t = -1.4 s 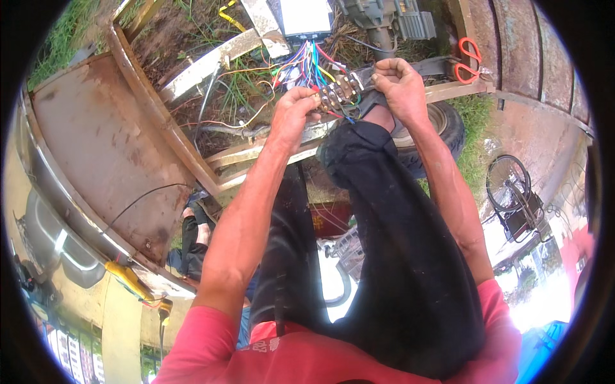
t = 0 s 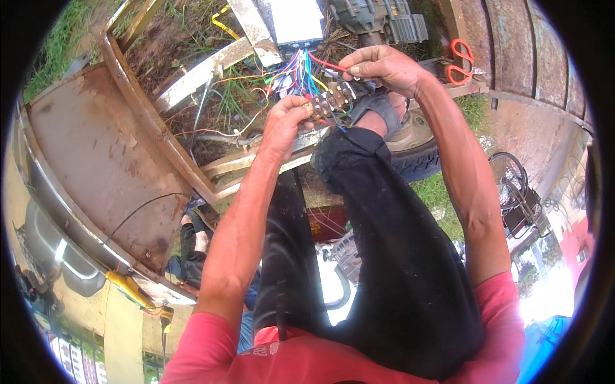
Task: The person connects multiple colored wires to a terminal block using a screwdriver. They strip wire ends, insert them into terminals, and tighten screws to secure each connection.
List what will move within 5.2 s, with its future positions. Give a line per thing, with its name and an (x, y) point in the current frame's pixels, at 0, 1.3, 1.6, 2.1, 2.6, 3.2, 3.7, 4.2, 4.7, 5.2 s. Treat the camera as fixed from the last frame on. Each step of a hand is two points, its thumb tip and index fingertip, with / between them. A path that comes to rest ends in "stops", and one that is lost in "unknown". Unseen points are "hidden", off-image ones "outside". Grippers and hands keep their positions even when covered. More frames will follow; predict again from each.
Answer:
terminal block with metal studs: (332, 98) (334, 97) (335, 98) (333, 105) (330, 104) (320, 108) (331, 94) (330, 93) (323, 94) (320, 96)
thick red wire: (328, 63) (322, 63) (331, 51) (310, 74) (312, 65) (312, 59) (316, 62) stops
left hand: (309, 107)/(309, 103) (311, 106)/(315, 102) (313, 106)/(316, 103) (312, 104)/(315, 101) (315, 102)/(315, 98) (315, 101)/(314, 95) (308, 98)/(310, 96) (307, 97)/(309, 96) (306, 98)/(309, 97) (298, 84)/(297, 74)
right hand: (350, 71)/(339, 66) (336, 77)/(335, 76) (349, 56)/(346, 60) (312, 87)/(314, 86) (314, 86)/(322, 88) (306, 91)/(315, 93) (341, 93)/(359, 62) (323, 105)/(342, 76) (313, 106)/(343, 67) (314, 111)/(334, 73)

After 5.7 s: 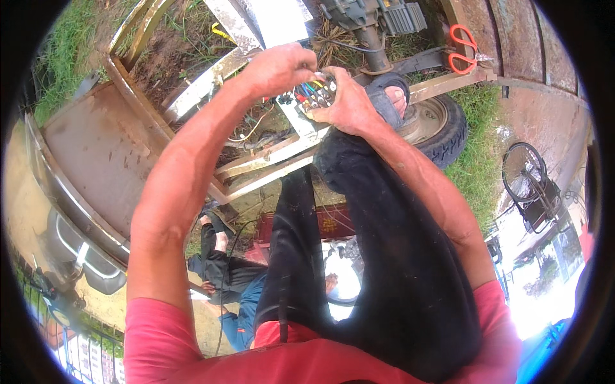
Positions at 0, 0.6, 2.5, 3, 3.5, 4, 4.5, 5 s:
terminal block with metal studs: (318, 98) (320, 95) (328, 89) stops
white wire: (252, 131) (252, 131) (246, 129) (239, 139) (238, 177) (245, 196) (254, 200) (253, 192)
left hand: (315, 77)/(310, 71) (288, 89)/(292, 86) (242, 111)/(244, 104) (271, 124)/(269, 120) (256, 170)/(252, 168) (254, 197)/(249, 197) (262, 201)/(258, 198) (265, 190)/(258, 190)
right hand: (309, 112)/(329, 71) (314, 109)/(331, 67) (319, 101)/(330, 68) stops

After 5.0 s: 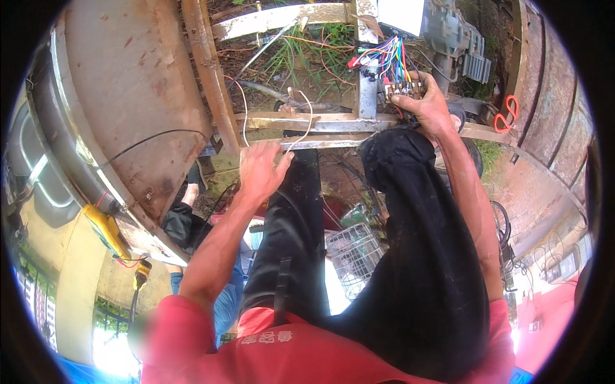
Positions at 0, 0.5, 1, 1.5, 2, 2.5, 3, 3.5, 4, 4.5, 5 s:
white wire: (283, 154) (290, 142) (306, 145) (322, 129) (344, 133) (345, 131) (346, 130) (344, 129) (371, 119) stops
left hand: (288, 157)/(280, 154) (300, 144)/(297, 137) (322, 142)/(326, 130) (369, 134)/(370, 124) (379, 119)/(385, 121) (380, 118)/(386, 121) (381, 117)/(386, 121) (383, 117)/(387, 119) (383, 85)/(376, 80) (396, 65)/(382, 68) (388, 73)/(379, 74)

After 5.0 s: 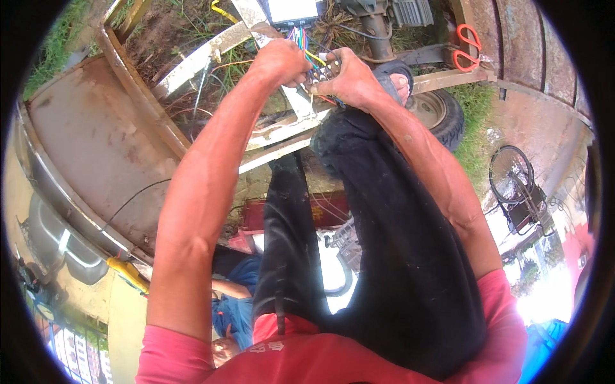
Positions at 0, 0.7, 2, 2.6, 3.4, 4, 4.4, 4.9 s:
left hand: (310, 64)/(303, 68) (303, 72)/(295, 75) (305, 76)/(298, 77) (305, 73)/(298, 76) (305, 71)/(295, 73) (306, 73)/(299, 75) (307, 73)/(300, 75) (301, 98)/(294, 99)
right hand: (315, 90)/(333, 58) (315, 95)/(334, 69) (317, 89)/(336, 61) (316, 90)/(333, 61) (317, 88)/(333, 62) (313, 86)/(328, 62) (314, 82)/(327, 61) (310, 83)/(324, 68)

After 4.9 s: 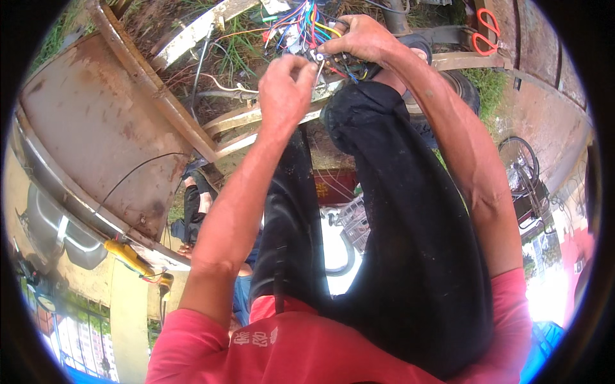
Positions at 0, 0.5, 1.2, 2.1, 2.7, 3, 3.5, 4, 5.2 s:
white wire: (248, 91) (260, 92) (258, 92) stops
left hand: (311, 66)/(304, 68) (321, 68)/(318, 75) (320, 68)/(321, 75) (188, 58)/(189, 59) (137, 73)/(134, 77) (156, 58)/(155, 58) (311, 62)/(306, 58) (307, 62)/(302, 59) (315, 63)/(306, 61)
right hand: (322, 51)/(336, 38) (320, 47)/(337, 33) (315, 47)/(333, 38) (324, 49)/(335, 40) (318, 49)/(339, 40) stops

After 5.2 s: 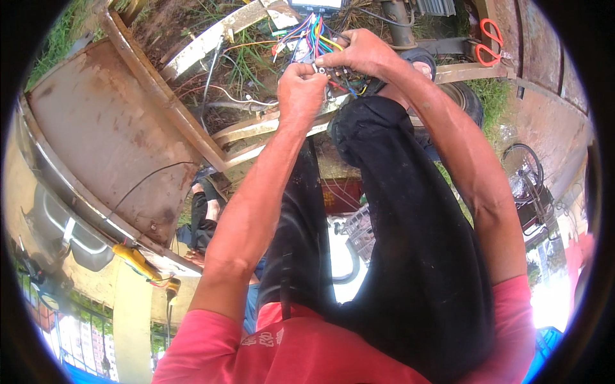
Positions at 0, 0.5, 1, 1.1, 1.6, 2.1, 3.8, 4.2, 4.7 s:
left hand: (322, 76)/(313, 74) (326, 73)/(318, 74) (324, 75)/(312, 76) (324, 75)/(312, 75) (321, 75)/(315, 70) (319, 75)/(315, 70) (322, 59)/(317, 76) (320, 60)/(318, 74) (312, 83)/(313, 78)
right hand: (321, 63)/(340, 54) (321, 63)/(331, 54) (318, 63)/(328, 55) (318, 63)/(327, 55) (318, 61)/(329, 53) (317, 61)/(330, 53) (334, 73)/(343, 44) stops

